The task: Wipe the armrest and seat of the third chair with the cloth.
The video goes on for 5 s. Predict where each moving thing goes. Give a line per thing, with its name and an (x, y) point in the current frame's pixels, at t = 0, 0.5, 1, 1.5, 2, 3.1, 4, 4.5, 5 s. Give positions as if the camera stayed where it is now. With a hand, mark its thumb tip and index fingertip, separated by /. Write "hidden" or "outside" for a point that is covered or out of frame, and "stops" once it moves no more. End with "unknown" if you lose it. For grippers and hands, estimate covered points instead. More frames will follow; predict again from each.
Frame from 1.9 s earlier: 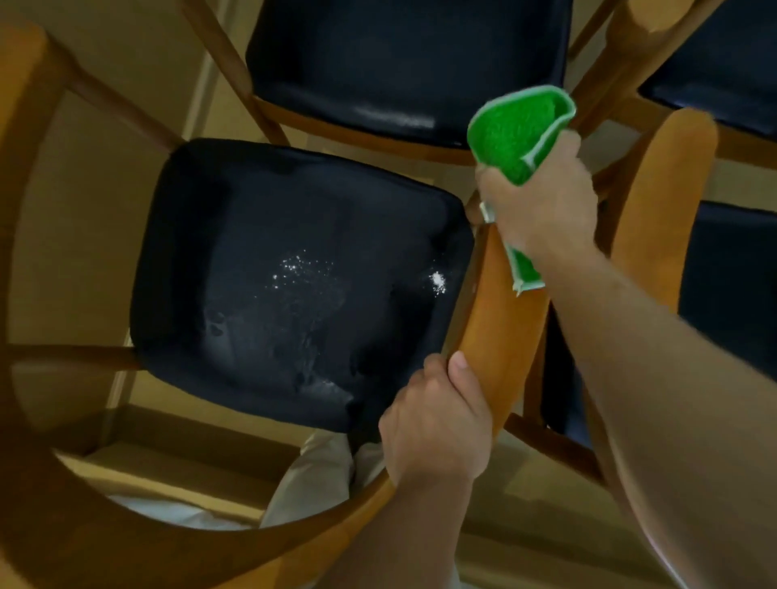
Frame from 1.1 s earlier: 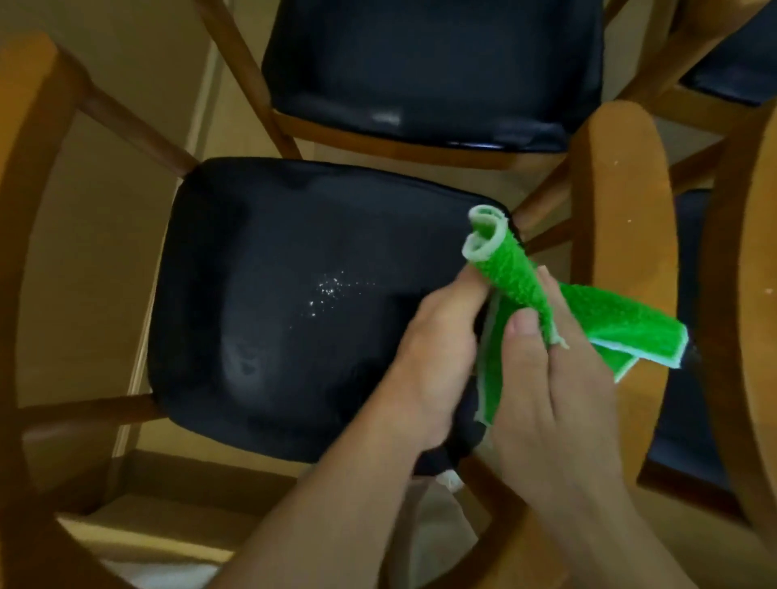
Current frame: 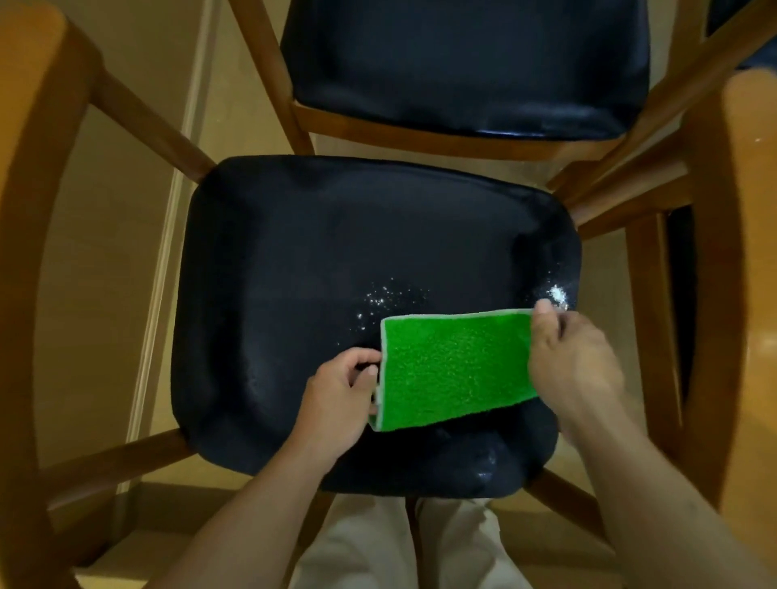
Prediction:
green cloth with white trim: (459, 367) (441, 370) (512, 224) (438, 296) (445, 275) (406, 379) (266, 255) (277, 215) (357, 219)
left hand: (373, 367)/(389, 362) (412, 350)/(385, 346) (449, 199)/(441, 207) (319, 341)/(326, 312) (294, 426)/(244, 299) (295, 428)/(251, 303) (282, 403)/(277, 331) (292, 385)/(255, 310) (290, 436)/(256, 313)
right hand: (540, 301)/(536, 334) (481, 343)/(533, 307) (592, 227)/(575, 228) (482, 345)/(468, 316) (385, 258)/(414, 217) (348, 423)/(330, 373) (192, 272)/(181, 222) (191, 198)/(215, 152) (310, 233)/(306, 191)

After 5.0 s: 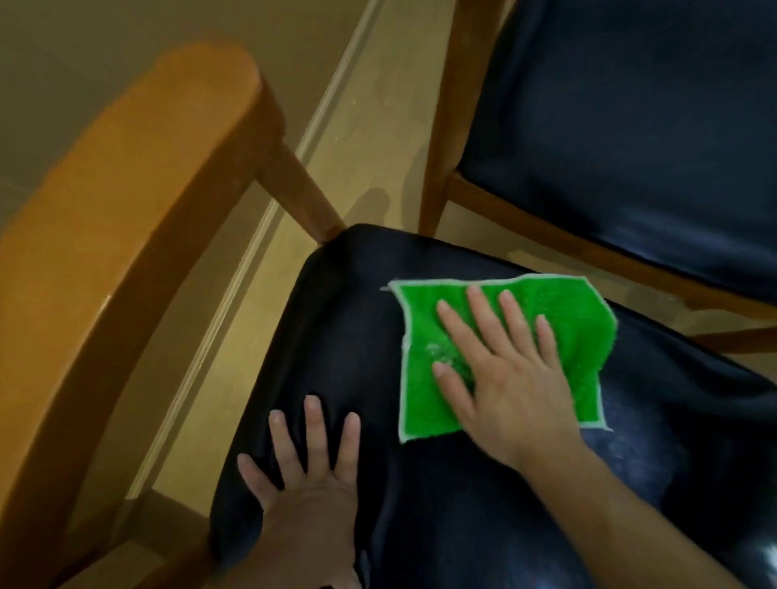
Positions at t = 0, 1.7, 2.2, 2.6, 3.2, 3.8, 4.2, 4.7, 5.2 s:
green cloth with white trim: (504, 355) outside (720, 546) (727, 506) (614, 383) (551, 353) (679, 419) (676, 560) outside
right hand: (442, 361)/(448, 299) outside (741, 471)/outside (710, 438)/(773, 416) (579, 338)/(578, 289) (500, 337)/(495, 269) (664, 338)/(668, 314) (641, 499)/(680, 477) (723, 568)/(765, 565)

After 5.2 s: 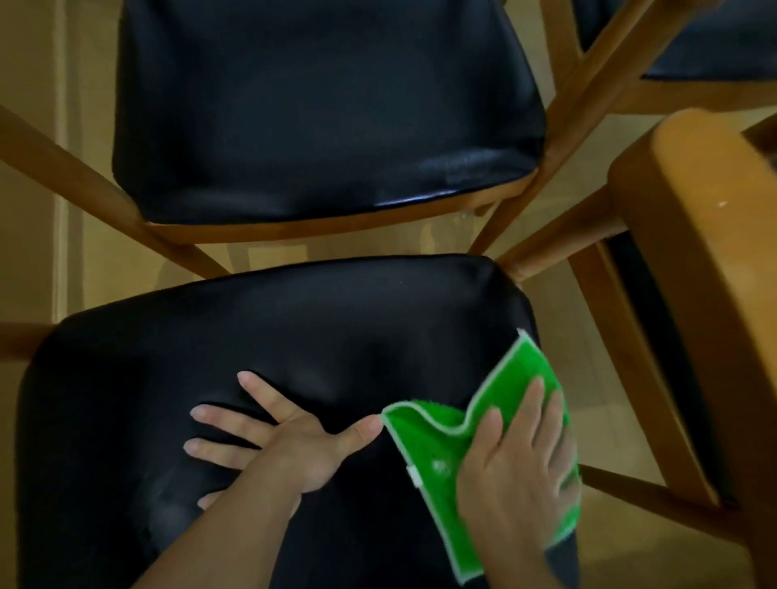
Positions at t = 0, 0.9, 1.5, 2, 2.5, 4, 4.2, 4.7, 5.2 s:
green cloth with white trim: (492, 459) (308, 446) (400, 352) outside (155, 481) (447, 481) (465, 469) (482, 571) (518, 514)
left hand: (398, 409)/(232, 372) (264, 437)/(226, 396) (224, 496)/(194, 449) outside/(92, 575) (61, 588)/(62, 549) outside/(247, 538) (282, 586)/(307, 503) (414, 482)/(367, 404) (421, 426)/(321, 399)
right hand: (490, 411)/(527, 386) (237, 478)/(229, 401) (342, 328)/(368, 273) outside (82, 526)/(59, 450) (376, 487)/(406, 391) (396, 485)/(440, 392) (377, 581)/(481, 520) (471, 460)/(546, 453)

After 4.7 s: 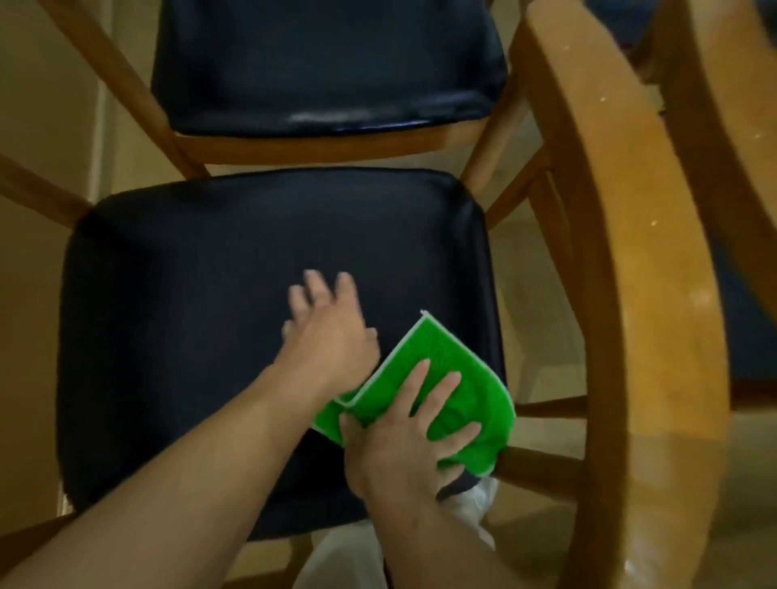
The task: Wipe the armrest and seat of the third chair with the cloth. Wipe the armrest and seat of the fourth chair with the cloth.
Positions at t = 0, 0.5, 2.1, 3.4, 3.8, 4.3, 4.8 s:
green cloth with white trim: (425, 403) (455, 353) (640, 268) outside (702, 82) (758, 112) (656, 17)
left hand: (372, 324)/(339, 267) (383, 292)/(301, 249) (485, 249)/(486, 263) (685, 108)/(678, 35) (716, 105)/(665, 64) (702, 119)/(646, 101) (707, 130)/(647, 122)
right hand: (340, 410)/(427, 364) (420, 315)/(483, 315) (608, 295)/(586, 270) outside (713, 44)/outside outside/(770, 65) outside

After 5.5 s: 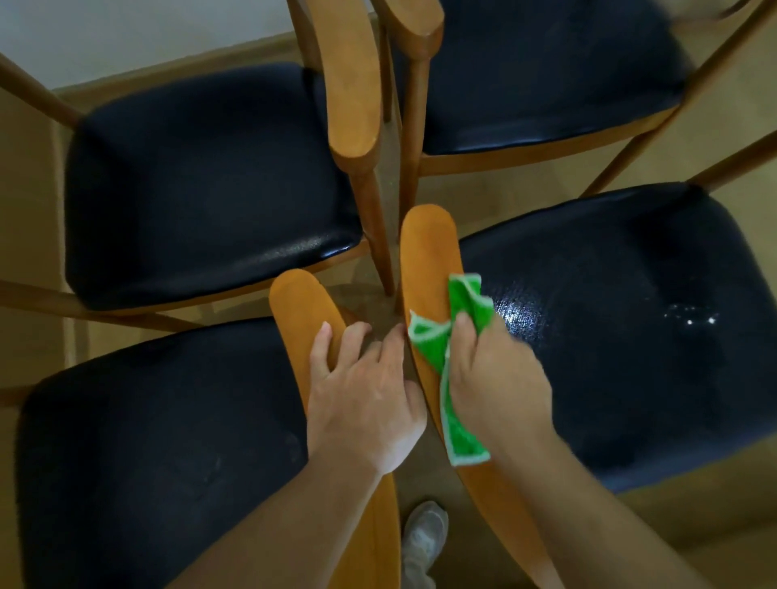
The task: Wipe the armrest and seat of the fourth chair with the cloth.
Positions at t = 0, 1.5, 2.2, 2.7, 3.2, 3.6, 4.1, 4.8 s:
green cloth with white trim: (454, 358) (478, 437) (441, 345) (551, 503) (620, 581) outside outside outside
left hand: (409, 371)/(403, 335) (413, 371)/(410, 348) (416, 366)/(410, 381) (401, 361)/(400, 357) (654, 526)/(659, 494) (695, 551)/(682, 546) (714, 576)/outside (685, 561)/(644, 573)
right hand: (458, 317)/(466, 336) (485, 431)/(497, 409) (455, 339)/(485, 313) (585, 484)/(571, 508) (650, 561)/outside outside/(717, 581) outside outside

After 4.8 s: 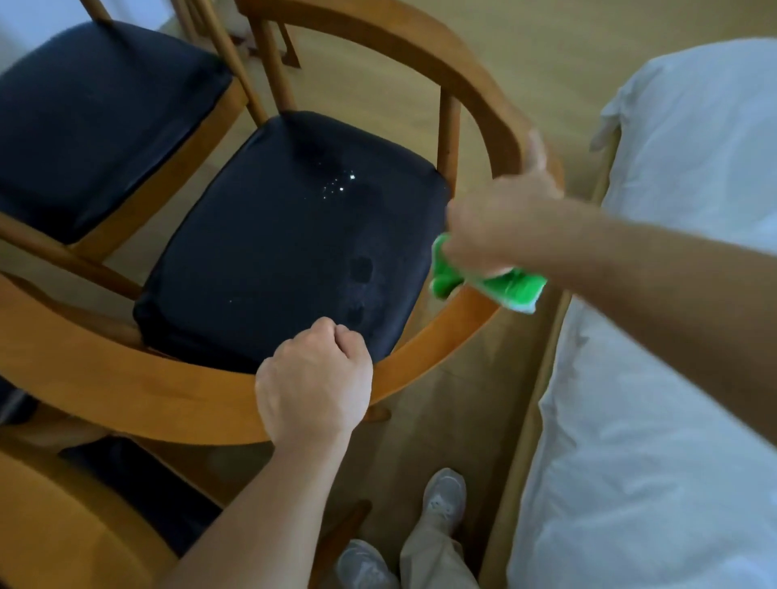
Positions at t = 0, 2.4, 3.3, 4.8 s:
green cloth with white trim: (480, 277) (549, 168) (517, 139) (541, 195)
left hand: (336, 324)/(344, 358) (533, 159)/(535, 197) (533, 152)/(532, 183) (543, 153)/(531, 187)
right hand: (433, 239)/(476, 237) (549, 134)/(530, 120) (505, 103)/(508, 77) (518, 168)/(520, 206)

